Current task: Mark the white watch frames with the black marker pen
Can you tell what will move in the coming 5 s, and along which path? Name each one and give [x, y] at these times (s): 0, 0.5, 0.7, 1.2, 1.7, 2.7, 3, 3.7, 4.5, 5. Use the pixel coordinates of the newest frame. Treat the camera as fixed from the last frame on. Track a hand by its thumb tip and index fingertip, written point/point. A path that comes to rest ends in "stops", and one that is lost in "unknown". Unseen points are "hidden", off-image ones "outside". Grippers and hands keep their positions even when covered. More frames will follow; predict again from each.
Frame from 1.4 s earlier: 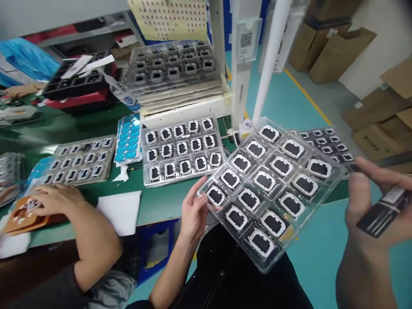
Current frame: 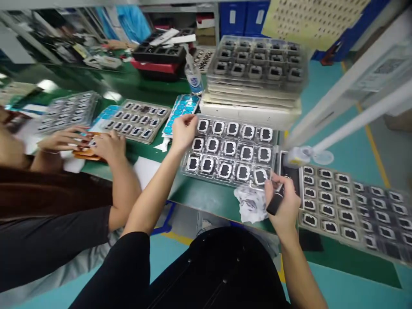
black marker pen: [277, 198] [278, 193] [276, 195] [275, 191] [266, 231] [238, 199] [226, 205] [257, 215] [251, 211] [250, 209]
white watch frame: [192, 163] [196, 160] [195, 160] [192, 160] [193, 158] [188, 159] [187, 159] [208, 189] [227, 194] [228, 194]
left hand: [197, 119]/[198, 119] [199, 118]/[200, 117] [201, 118]/[200, 116] [198, 115]/[198, 114] [197, 163]/[197, 152] [193, 160]/[192, 153] [193, 161]/[191, 154] [214, 184]/[207, 180] [235, 200]/[228, 187] [235, 200]/[230, 188]
right hand: [269, 182]/[272, 179] [272, 178]/[274, 175] [270, 177]/[270, 173] [270, 175]/[272, 170] [253, 209]/[255, 204] [231, 190]/[231, 182] [224, 196]/[221, 195] [245, 202]/[247, 193] [235, 200]/[241, 200] [235, 196]/[235, 199]

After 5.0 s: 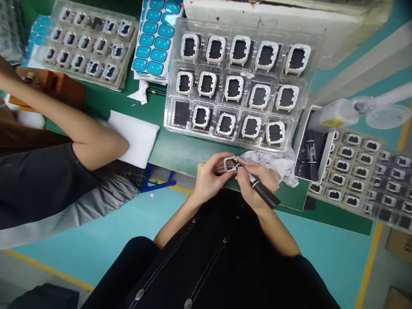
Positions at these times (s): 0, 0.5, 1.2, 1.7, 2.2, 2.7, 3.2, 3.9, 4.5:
black marker pen: [257, 185] [257, 187] [257, 186] [257, 186] [257, 183] [256, 181] [260, 182] [266, 186] [265, 193]
left hand: [239, 171]/[233, 156] [238, 171]/[233, 157] [237, 171]/[234, 157] [236, 171]/[234, 158] [237, 170]/[233, 157] [237, 171]/[232, 157] [242, 175]/[232, 156] stops
right hand: [239, 167]/[240, 172] [239, 168]/[239, 172] [240, 169]/[239, 173] [240, 167]/[239, 174] [239, 166]/[237, 172] [239, 163]/[238, 172] [241, 164]/[242, 173] [248, 171]/[252, 175] [249, 178]/[255, 180]

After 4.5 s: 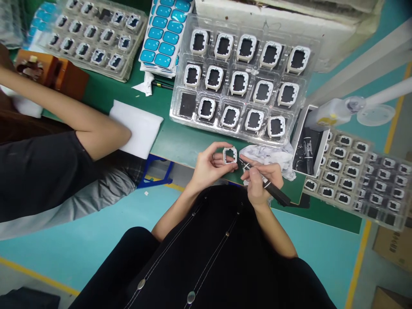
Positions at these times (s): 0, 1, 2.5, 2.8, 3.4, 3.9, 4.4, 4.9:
black marker pen: [265, 183] [262, 189] hidden [269, 186] [263, 184] [260, 184] [258, 186] [254, 183]
white watch frame: [230, 155] [186, 101] [186, 105] stops
white watch frame: [207, 109] [207, 109] [216, 144] [236, 157] [236, 162] stops
left hand: [241, 169]/[231, 148] [193, 114]/[185, 88] [224, 146]/[216, 132] [246, 171]/[238, 147] [239, 168]/[240, 153] [237, 167]/[240, 154] stops

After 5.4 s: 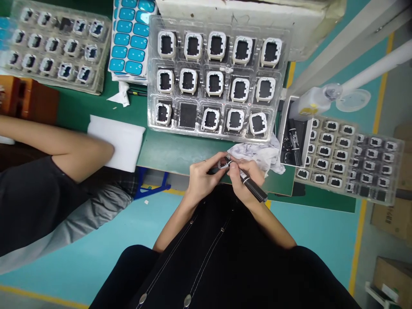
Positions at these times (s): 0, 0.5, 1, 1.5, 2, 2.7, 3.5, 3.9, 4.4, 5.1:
black marker pen: [248, 181] [254, 180] [258, 181] [254, 181] [254, 181] [256, 181] [253, 182] [253, 182] [250, 182] [246, 182]
white watch frame: [225, 163] [224, 162] [222, 165] [188, 114] stops
white watch frame: [210, 118] [210, 118] [210, 118] [210, 118] [214, 120] [225, 161] stops
left hand: [226, 166]/[227, 155] [232, 171]/[226, 152] [230, 176]/[224, 156] [196, 126]/[190, 97] [219, 118]/[209, 117] [235, 171]/[227, 153] [230, 166]/[230, 153] stops
right hand: [231, 165]/[232, 170] [236, 164]/[239, 171] [244, 165]/[249, 169] [240, 165]/[244, 165] [239, 165]/[243, 166] [243, 165]/[246, 167] [237, 164]/[238, 168] [236, 164]/[238, 167] [235, 163]/[234, 167] [233, 163]/[233, 167]

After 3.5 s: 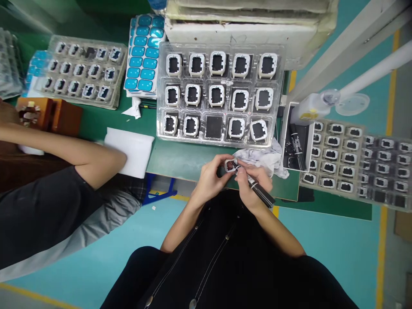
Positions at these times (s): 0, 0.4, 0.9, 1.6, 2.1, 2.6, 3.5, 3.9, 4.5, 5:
black marker pen: [256, 186] [255, 186] [252, 186] [249, 187] [255, 186] [253, 186] [266, 188] stops
white watch frame: [231, 166] [231, 166] [230, 165] [229, 165] [230, 164] [230, 164] [231, 167] [216, 136] [215, 132] [214, 128]
white watch frame: [236, 128] [236, 128] [236, 128] [236, 128] [236, 128] [236, 128] [236, 128] [236, 128] [236, 127] [212, 155]
left hand: [234, 171]/[233, 159] [231, 171]/[233, 160] [232, 171]/[233, 159] [231, 170]/[233, 159] [232, 172]/[232, 158] [232, 172]/[233, 158] [239, 178]/[233, 161] [221, 150]/[219, 128] [237, 136]/[242, 120] [224, 171]/[217, 143]
right hand: [239, 169]/[241, 172] [239, 169]/[241, 172] [237, 168]/[237, 172] [236, 168]/[235, 172] [239, 167]/[239, 174] [237, 168]/[238, 173] [253, 171]/[256, 175] stops

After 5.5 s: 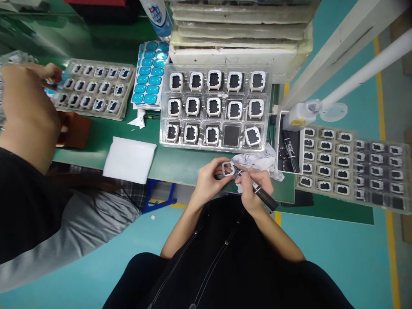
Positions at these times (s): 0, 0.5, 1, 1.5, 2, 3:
black marker pen: [258, 190] [253, 188] [253, 188] [252, 187] [246, 192] [263, 189]
right hand: [243, 174]/[247, 178] [237, 172]/[238, 176] [238, 171]/[239, 175] [237, 171]/[237, 176] [234, 174]/[233, 178] [252, 172]/[254, 178]

